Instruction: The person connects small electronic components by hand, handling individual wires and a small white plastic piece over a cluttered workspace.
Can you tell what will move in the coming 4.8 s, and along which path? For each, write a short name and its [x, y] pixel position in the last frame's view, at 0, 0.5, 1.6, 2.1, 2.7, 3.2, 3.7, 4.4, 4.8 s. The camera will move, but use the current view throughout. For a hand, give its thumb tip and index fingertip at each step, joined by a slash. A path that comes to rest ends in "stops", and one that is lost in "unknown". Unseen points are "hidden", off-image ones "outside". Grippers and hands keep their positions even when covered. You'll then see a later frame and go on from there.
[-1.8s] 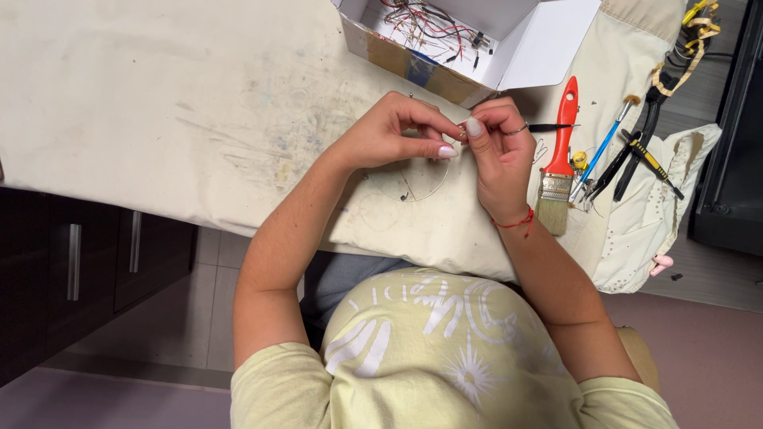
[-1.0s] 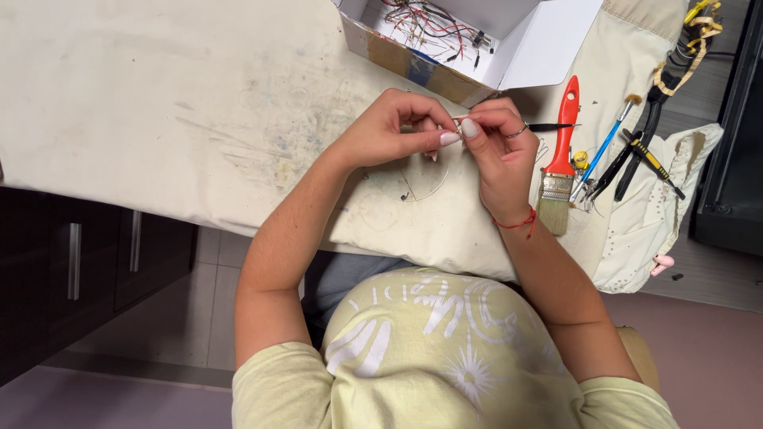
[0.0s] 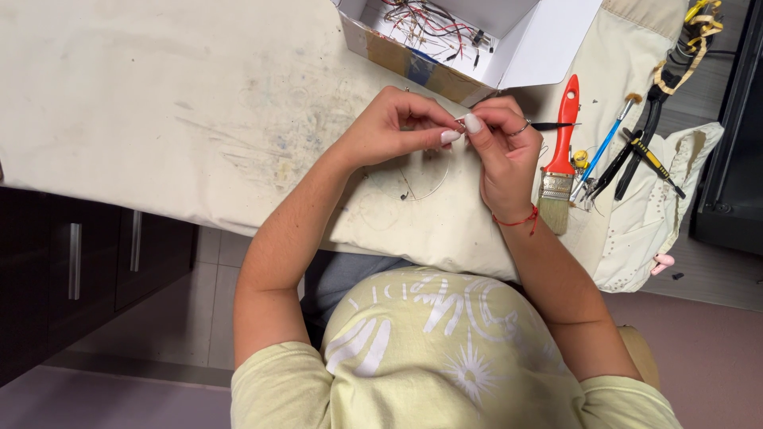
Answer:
left hand: [455, 140]/[462, 133] [454, 139]/[462, 131] [451, 144]/[459, 136] [450, 145]/[457, 134] [452, 146]/[459, 135] [452, 145]/[460, 134] [448, 125]/[457, 133] [449, 141]/[455, 137] [450, 141]/[452, 140]

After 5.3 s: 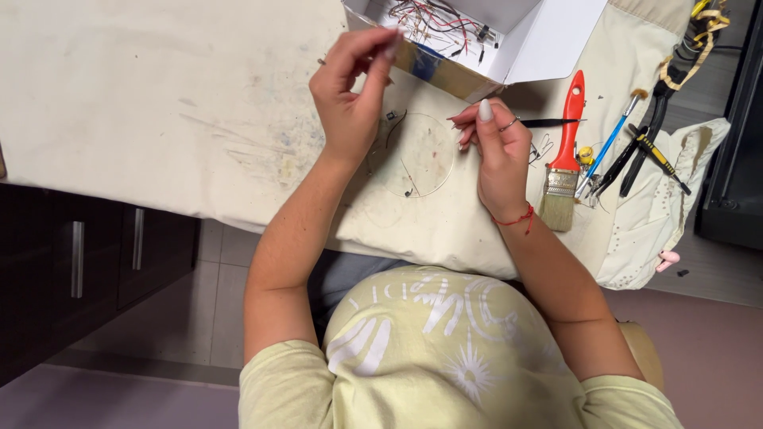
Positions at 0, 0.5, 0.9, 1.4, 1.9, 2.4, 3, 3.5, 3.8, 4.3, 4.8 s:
short thin metal wire: [410, 180] [410, 180] [410, 180] [410, 180] [410, 180] [410, 180] [410, 180] [410, 180] [410, 180] [423, 166] [443, 130]
left hand: [388, 47]/[395, 35] [414, 57]/[424, 30] [405, 58]/[414, 43] [401, 55]/[410, 44] [404, 57]/[411, 46] [404, 57]/[411, 46] [402, 56]/[408, 46] [403, 61]/[410, 58] [424, 161]/[410, 141] [418, 152]/[414, 135] [437, 119]/[432, 91]
right hand: [484, 108]/[455, 121] [450, 124]/[449, 123] [409, 202]/[396, 161] [407, 201]/[403, 166] [406, 201]/[407, 168] [406, 201]/[406, 160] [410, 205]/[408, 161] [410, 204]/[404, 169] [412, 204]/[414, 162] [417, 178]/[424, 158] [446, 139]/[445, 134]

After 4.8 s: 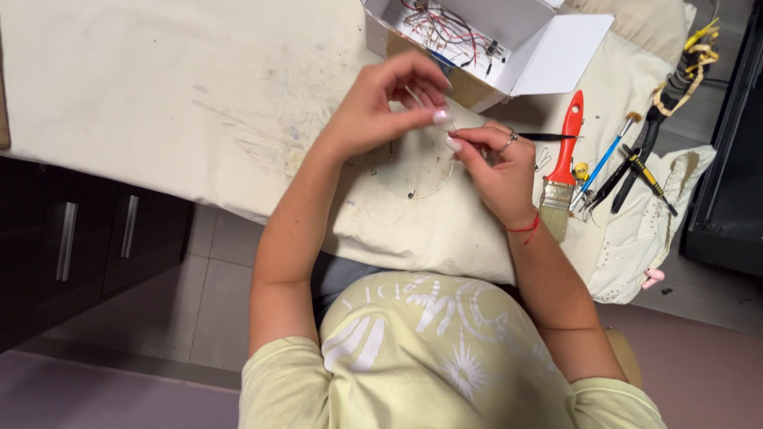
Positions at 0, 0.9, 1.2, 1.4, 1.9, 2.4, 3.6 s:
short thin metal wire: [452, 129] [456, 150] [449, 151] [449, 151] [448, 150] hidden hidden
left hand: [448, 117]/[445, 90] [461, 139]/[454, 135] [456, 141]/[448, 138] [455, 136]/[445, 134] [447, 137]/[433, 80] [409, 71]/[392, 55] [371, 160]/[372, 145]
right hand: [452, 140]/[452, 134] [453, 150]/[458, 164] [446, 153]/[452, 166] [447, 158]/[455, 172] [448, 158]/[461, 175] [452, 153]/[463, 171] [454, 149]/[457, 158]

